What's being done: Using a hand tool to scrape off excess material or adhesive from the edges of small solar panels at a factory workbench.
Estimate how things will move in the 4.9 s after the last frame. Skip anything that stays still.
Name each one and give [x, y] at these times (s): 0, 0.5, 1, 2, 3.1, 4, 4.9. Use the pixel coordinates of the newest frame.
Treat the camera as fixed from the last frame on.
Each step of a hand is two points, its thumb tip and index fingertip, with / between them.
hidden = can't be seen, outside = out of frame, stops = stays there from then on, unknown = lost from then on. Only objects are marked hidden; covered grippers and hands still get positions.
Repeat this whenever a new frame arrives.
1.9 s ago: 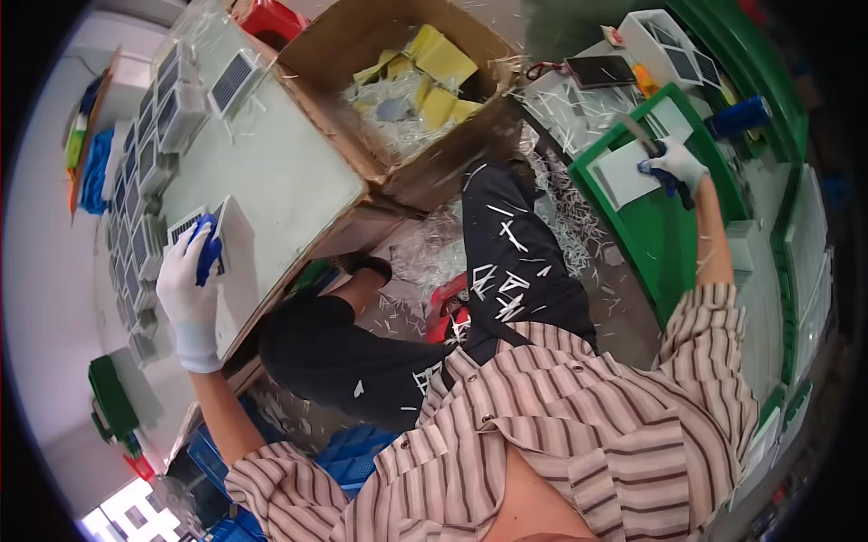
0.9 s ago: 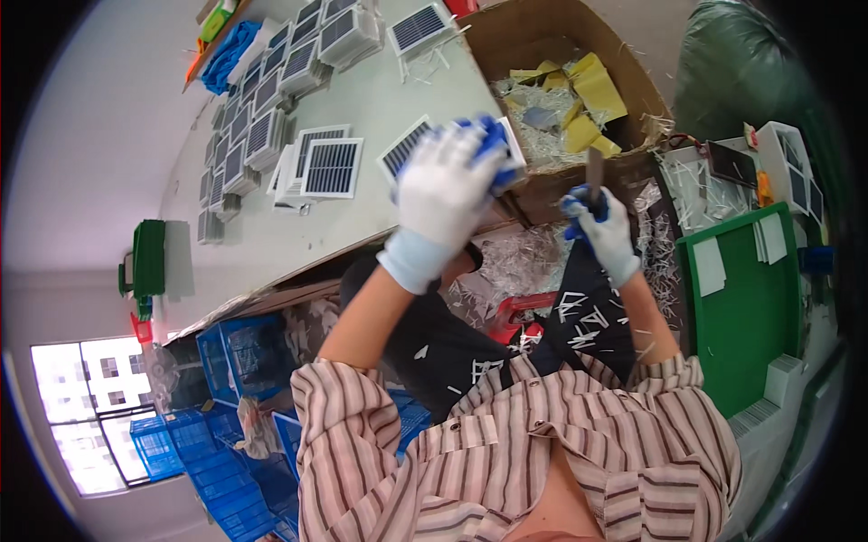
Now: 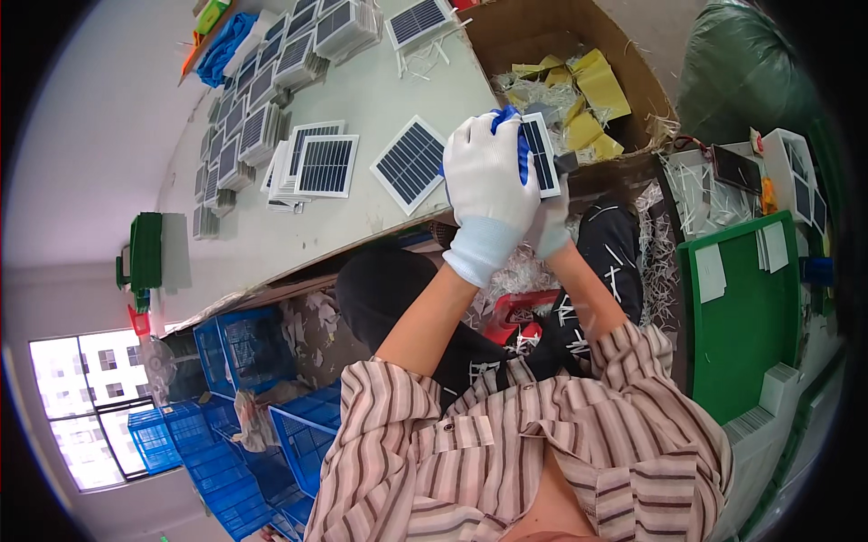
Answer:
small white-edged solar panel: [523, 159] [512, 166] [516, 162] [514, 161] [513, 166] [529, 173] [711, 273]
small white-edged solar panel: [414, 164] [414, 164] [414, 164] [414, 164] [414, 164] [414, 164] [522, 157]
left hand: [518, 154]/[516, 118] [502, 167]/[496, 126] [510, 159]/[507, 125] [497, 155]/[496, 119] [504, 162]/[504, 131] [505, 162]/[511, 125] [495, 155]/[500, 123]
right hand: [528, 173]/[526, 154] [526, 192]/[524, 181] [522, 210]/[531, 185] [521, 220]/[528, 202] [525, 228]/[534, 203] [540, 197]/[537, 163] [552, 203]/[558, 192]

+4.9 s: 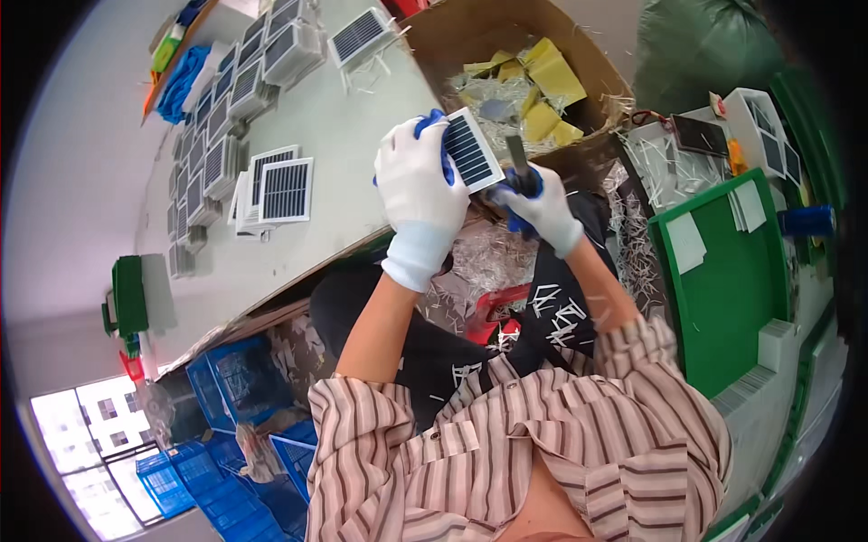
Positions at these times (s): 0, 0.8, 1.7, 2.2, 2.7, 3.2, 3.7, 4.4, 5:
dark-handled scraping knife: [521, 168] hidden hidden [512, 188] [511, 176] [511, 165] [508, 229] [511, 137] [694, 197]
small white-edged solar panel: [461, 154] [471, 167] [461, 154] [443, 168] [455, 155] [431, 172] [443, 168] [451, 163] [647, 208]
small white-edged solar panel: [285, 190] [285, 190] [285, 190] [285, 190] [285, 190] [285, 190] [285, 190] [285, 190] [305, 188]
left hand: [443, 157]/[444, 124] [463, 168]/[459, 129] [465, 156]/[454, 123] [447, 158]/[446, 127] [457, 156]/[456, 126] [443, 160]/[425, 126] [445, 161]/[443, 129] [452, 157]/[450, 126] [319, 201]/[291, 166]
right hand: [509, 197]/[514, 184] [481, 131]/[452, 124] [500, 129]/[459, 124] [480, 219]/[482, 210] [481, 134]/[465, 126] [480, 181]/[476, 167] [480, 251]/[483, 232] [487, 142]/[489, 121] [678, 213]/[685, 208]

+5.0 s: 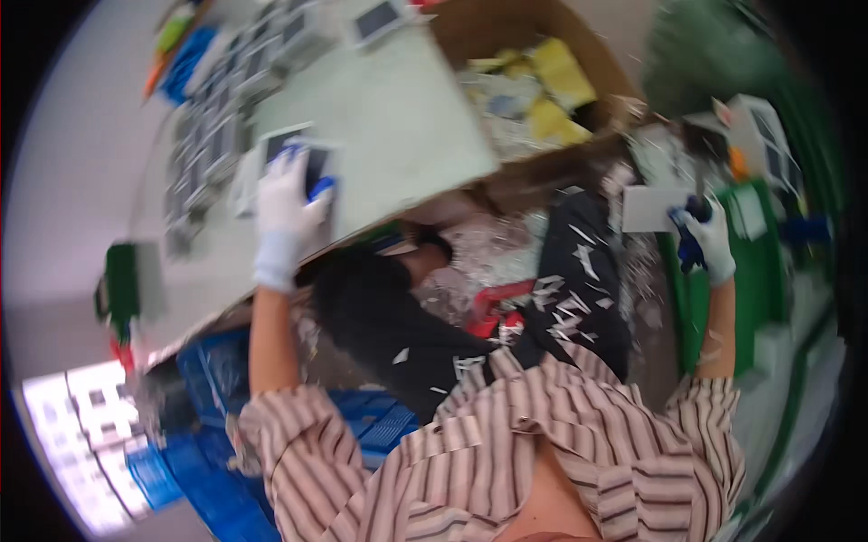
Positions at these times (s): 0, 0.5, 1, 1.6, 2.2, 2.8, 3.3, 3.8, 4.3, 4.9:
dark-handled scraping knife: [700, 201] [705, 205] [510, 203] [490, 92] [525, 200] [521, 159] [520, 192] [524, 161] [523, 194] [531, 148]
small white-edged solar panel: [654, 209] [688, 241] stops
small white-edged solar panel: [315, 171] [429, 156] [480, 141] [486, 148] [470, 144] [465, 148] [469, 142] [457, 146] [465, 147] [476, 147]
left hand: [328, 185]/[300, 149] [417, 166]/[408, 124] [467, 140]/[463, 107] [482, 150]/[471, 112] [473, 141]/[471, 106] [467, 147]/[455, 108] [472, 147]/[461, 109] [456, 148]/[453, 114] [476, 145]/[466, 111] [476, 146]/[468, 108]
right hand: [683, 216]/[690, 211] [691, 216]/[701, 211] [488, 221]/[491, 215] [491, 130]/[477, 119] [484, 229]/[480, 206] [497, 155]/[486, 149] [494, 196]/[497, 172] [494, 171]/[488, 156] [491, 204]/[507, 175] [511, 149]/[512, 114]

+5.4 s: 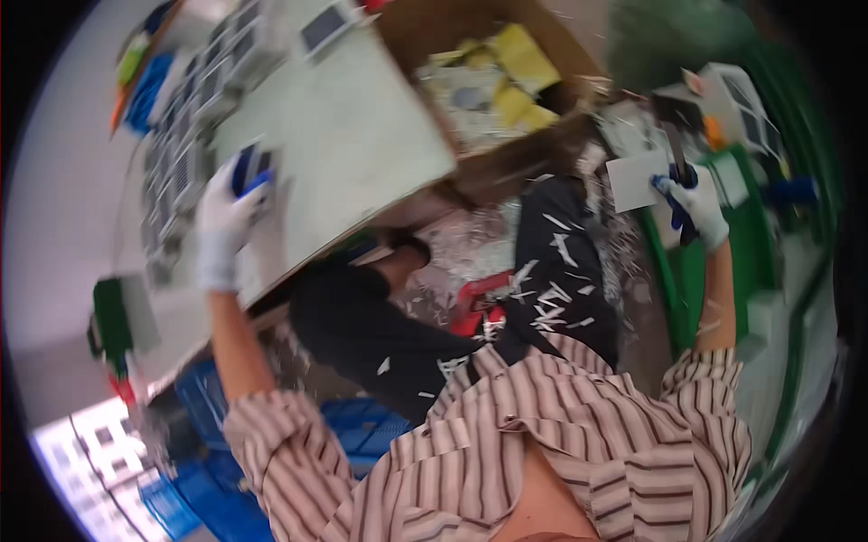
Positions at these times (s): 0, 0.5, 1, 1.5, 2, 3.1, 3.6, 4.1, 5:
dark-handled scraping knife: [681, 167] [674, 170] [479, 219] [489, 198] [499, 178] [488, 155] [489, 152] [490, 150] [487, 140]
small white-edged solar panel: [639, 180] [669, 219] stops
small white-edged solar panel: [252, 176] [412, 147] [431, 154] [436, 150] [432, 163] [409, 167] [417, 151] [405, 169] [417, 158]
left hand: [263, 184]/[239, 159] [414, 182]/[406, 139] [434, 140]/[428, 109] [451, 145]/[439, 108] [426, 144]/[422, 113] [433, 151]/[423, 117] [437, 149]/[425, 113] [427, 150]/[420, 118] [439, 147]/[425, 110]
right hand: [660, 182]/[664, 183] [658, 183]/[666, 182] [459, 236]/[462, 227] [444, 134]/[450, 120] [462, 203]/[459, 192] [458, 195]/[460, 186] [458, 127]/[432, 123] [459, 191]/[457, 182] [480, 147]/[467, 116]

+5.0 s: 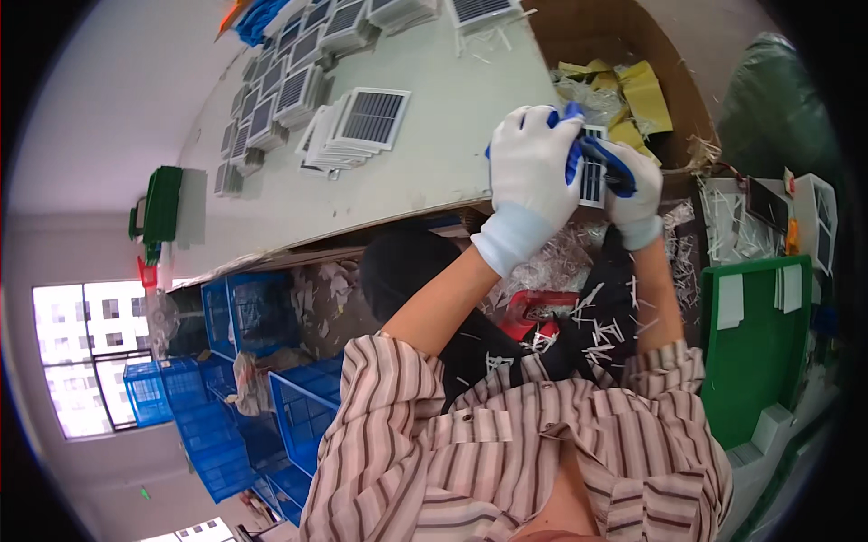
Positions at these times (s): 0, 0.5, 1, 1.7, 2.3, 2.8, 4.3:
dark-handled scraping knife: [610, 168] [770, 280] [746, 259] [603, 210] [604, 170] hidden [600, 167]
small white-edged solar panel: [579, 165] [737, 275] [728, 305] stops
small white-edged solar panel: [373, 117] [376, 116] [556, 142] [584, 168] [576, 167] [575, 162] [569, 163]
left hand: [570, 157]/[570, 119] [375, 111]/[368, 89] [535, 144]/[532, 100] [578, 155]/[574, 118] [560, 157]/[568, 129] [567, 156]/[568, 121] [559, 161]/[560, 127]
right hand: [601, 171]/[601, 139] [747, 282]/[749, 287] [723, 261]/[728, 260] [573, 206]/[589, 184] [572, 192]/[570, 183] [574, 166]/[572, 151] [569, 195]/[572, 191]

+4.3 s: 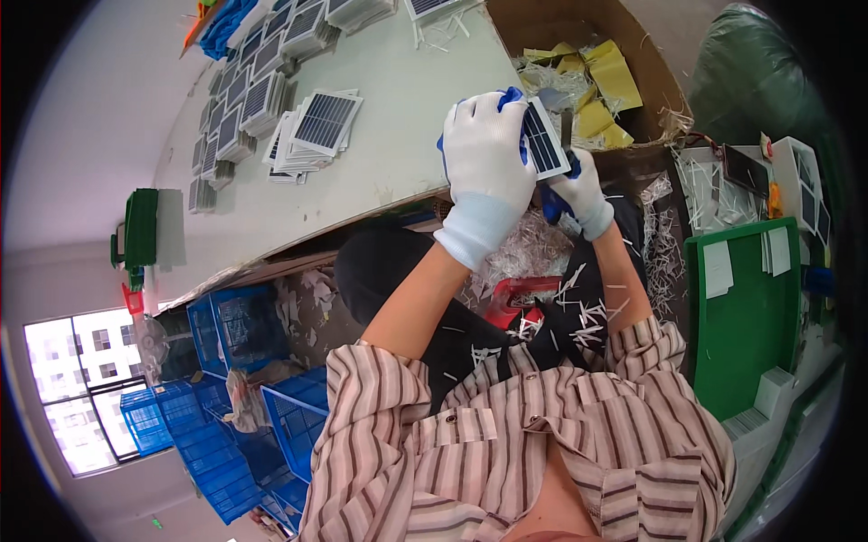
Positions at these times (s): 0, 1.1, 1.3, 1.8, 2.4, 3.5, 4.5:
dark-handled scraping knife: [568, 146] [602, 163] [720, 213] [738, 245] [533, 247] [553, 119] [563, 103]
small white-edged solar panel: [530, 141] [532, 158] [674, 190] [717, 270] stops
small white-edged solar panel: [325, 119] [325, 119] [339, 121] [484, 126] [541, 143] [534, 132] [541, 140]
left hand: [524, 143]/[522, 108] [502, 137]/[483, 86] [344, 127]/[324, 102] [487, 156]/[494, 115] [533, 130]/[539, 99] [525, 128]/[527, 95] [534, 141]/[537, 104]
right hand: [539, 178]/[541, 174] [594, 167]/[583, 138] [696, 215]/[699, 207] [728, 253]/[735, 253] [525, 250]/[525, 234] [522, 127]/[543, 116] [540, 120]/[552, 110]

